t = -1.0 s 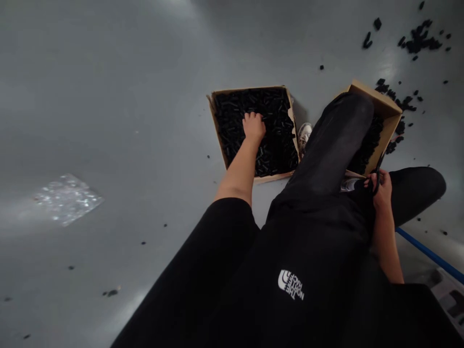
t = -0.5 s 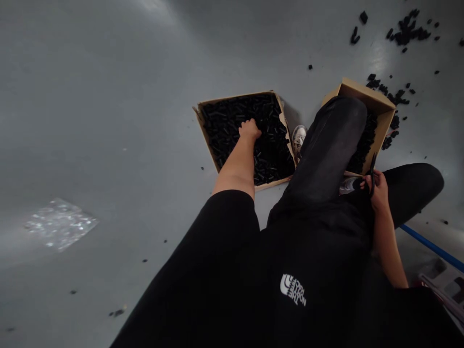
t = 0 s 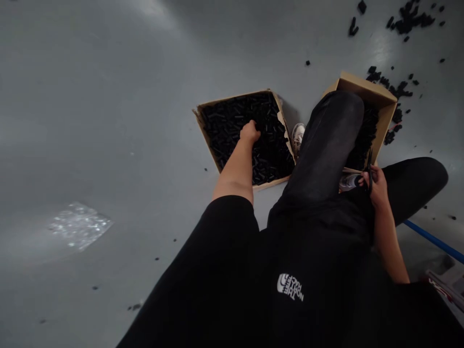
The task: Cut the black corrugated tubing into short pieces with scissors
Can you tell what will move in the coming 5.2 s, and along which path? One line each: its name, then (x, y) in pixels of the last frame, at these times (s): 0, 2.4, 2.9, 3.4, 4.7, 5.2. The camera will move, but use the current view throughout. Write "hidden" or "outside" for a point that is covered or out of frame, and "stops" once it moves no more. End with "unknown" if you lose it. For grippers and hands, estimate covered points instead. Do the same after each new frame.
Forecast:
short black corrugated tube piece: hidden hidden hidden hidden (224, 151) (216, 145)

